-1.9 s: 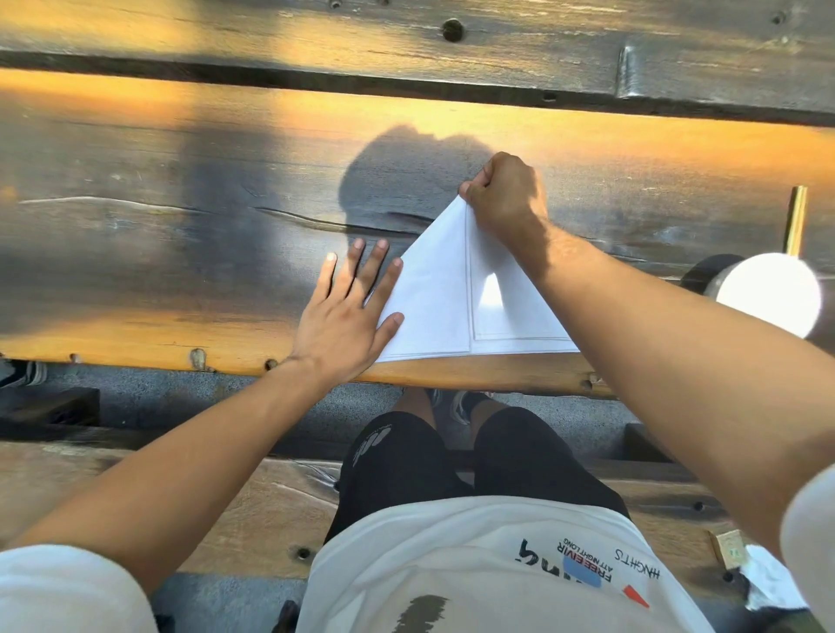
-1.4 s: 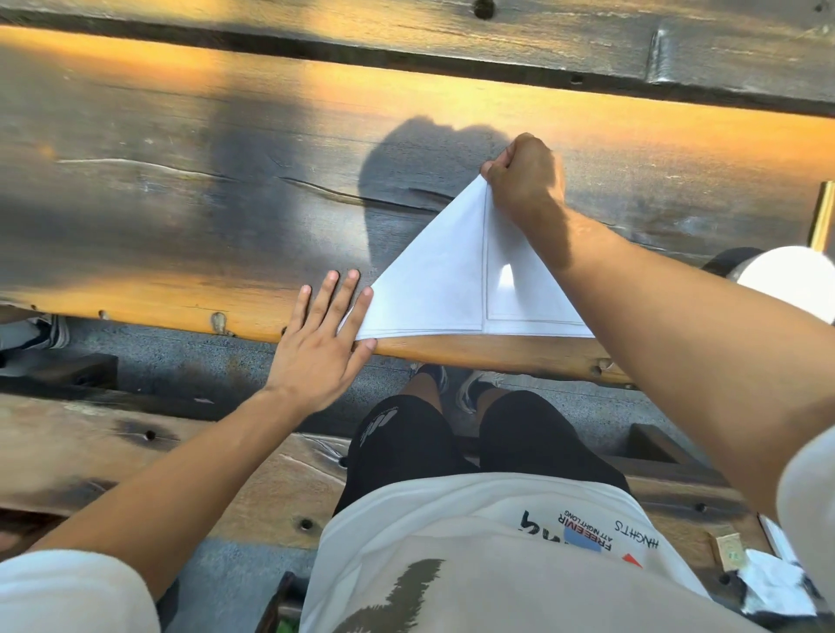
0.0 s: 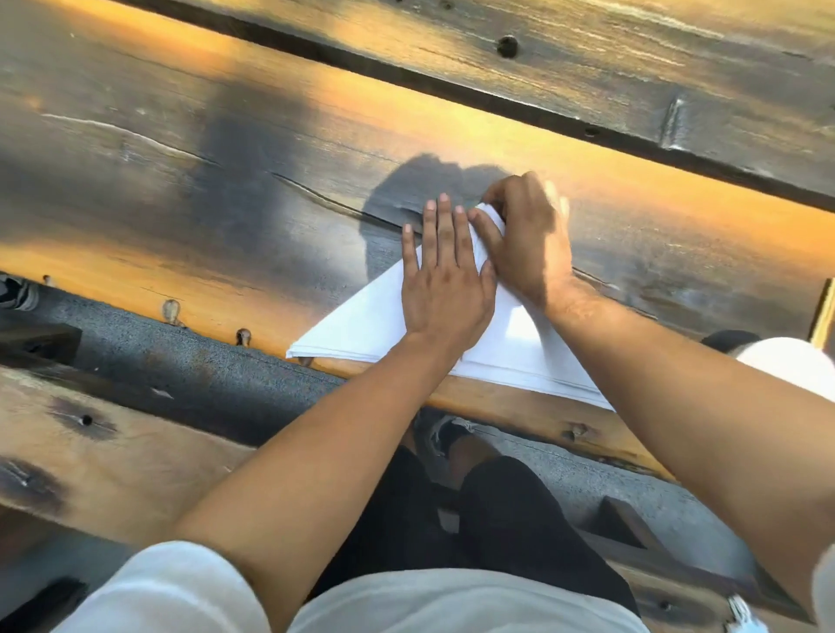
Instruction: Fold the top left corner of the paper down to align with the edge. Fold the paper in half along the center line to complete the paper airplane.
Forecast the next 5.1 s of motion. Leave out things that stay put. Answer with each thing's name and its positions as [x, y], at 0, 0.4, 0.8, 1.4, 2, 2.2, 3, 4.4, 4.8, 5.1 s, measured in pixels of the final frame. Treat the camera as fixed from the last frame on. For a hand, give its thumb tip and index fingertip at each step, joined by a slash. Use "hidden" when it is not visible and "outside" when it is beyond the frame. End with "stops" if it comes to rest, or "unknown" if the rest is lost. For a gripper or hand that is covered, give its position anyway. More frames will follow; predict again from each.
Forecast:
white folded paper: [480, 326] [474, 319] [464, 315] [488, 326] [464, 314] [467, 316] [469, 307] [527, 287] [535, 327] [545, 328]
left hand: [484, 261]/[448, 211] [454, 301]/[406, 252] [375, 346]/[320, 311] [486, 262]/[441, 217] [351, 361]/[306, 323] [348, 356]/[306, 319] [364, 312]/[348, 291] [491, 286]/[486, 254] [582, 310]/[591, 318] [529, 259]/[563, 259]
right hand: [479, 210]/[491, 206] [479, 207]/[488, 203] [484, 207]/[491, 203] [486, 204]/[492, 203] [484, 204]/[493, 200] [483, 205]/[493, 202] [480, 340]/[480, 317] [536, 279]/[482, 313] [570, 375]/[565, 340] [613, 376]/[606, 360]

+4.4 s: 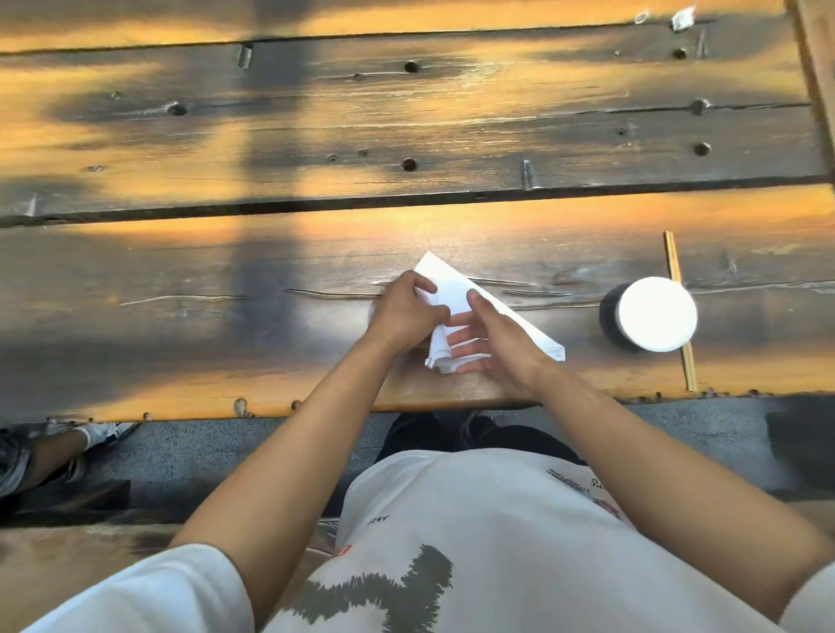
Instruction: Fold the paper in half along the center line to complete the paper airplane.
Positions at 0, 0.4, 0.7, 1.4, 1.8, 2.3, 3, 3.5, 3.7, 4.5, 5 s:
white folded paper: [467, 303] [482, 325] [494, 325] [487, 326] [486, 326] [487, 321] [472, 322] [476, 321] stops
left hand: [447, 310]/[437, 293] [506, 306]/[514, 308] [466, 287]/[489, 279] [438, 261]/[444, 259] [437, 257]/[441, 257] [453, 297]/[457, 274] [463, 331]/[461, 288] [461, 337]/[451, 273] [460, 346]/[450, 272] [450, 312]/[443, 269] [451, 311]/[442, 266]
right hand: [468, 297]/[448, 328] [509, 343]/[504, 326] [548, 340]/[540, 331] [568, 343]/[568, 340] [568, 340]/[567, 344] [540, 332]/[547, 319] [471, 338]/[492, 301] [488, 334]/[515, 295] [489, 338]/[516, 298] [442, 344]/[470, 302] [448, 344]/[470, 304]

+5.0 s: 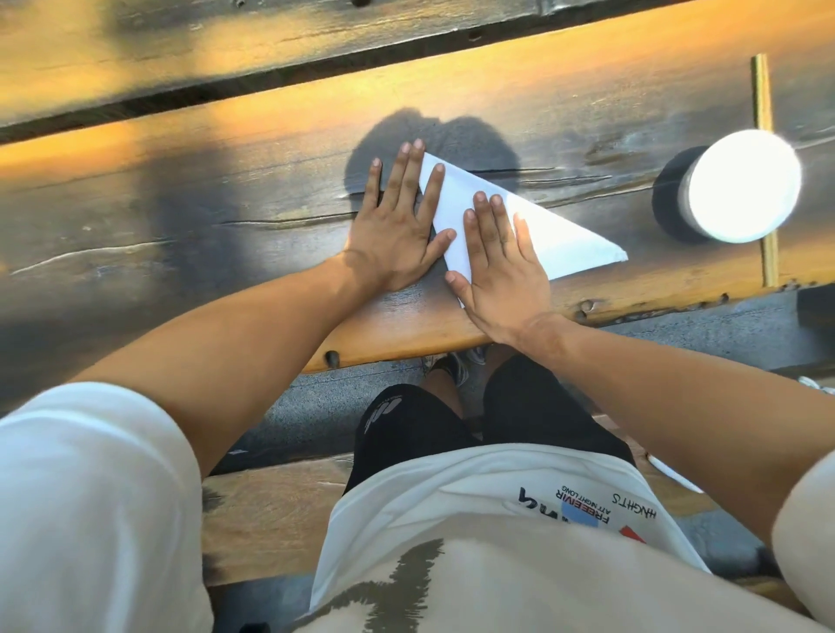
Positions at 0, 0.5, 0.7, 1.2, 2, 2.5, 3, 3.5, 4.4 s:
white folded paper: [489, 238] [493, 232] [499, 232] [493, 233] [491, 230] [479, 228] [487, 233] [490, 224] [533, 185]
left hand: [450, 223]/[430, 159] [457, 235]/[433, 160] [458, 240]/[432, 162] [491, 230]/[472, 168] [467, 178]/[448, 121] [460, 164]/[432, 118] [452, 163]/[433, 116] [475, 279]/[475, 244] [516, 263]/[505, 231]
right hand: [451, 269]/[475, 209] [452, 288]/[474, 217] [454, 293]/[473, 222] [498, 243]/[515, 188] [500, 225]/[518, 164] [474, 239]/[485, 176] [461, 254]/[468, 191] [536, 266]/[541, 222] [554, 265]/[572, 229]

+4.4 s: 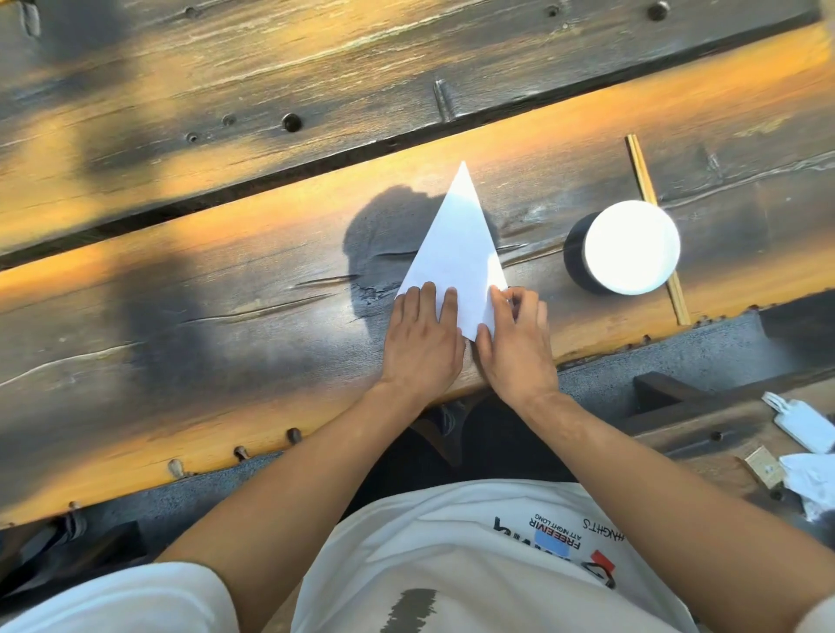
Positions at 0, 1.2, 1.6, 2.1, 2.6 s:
white folded paper: [457, 261] [457, 273] [478, 265] [486, 264] [486, 263]
left hand: [451, 330]/[439, 301] [450, 311]/[419, 266] [472, 305]/[443, 256] [471, 316]/[447, 266] [472, 326]/[441, 272]
right hand: [485, 328]/[497, 294] [455, 273]/[466, 225] [474, 269]/[490, 216] [478, 284]/[494, 228] [482, 326]/[500, 266]

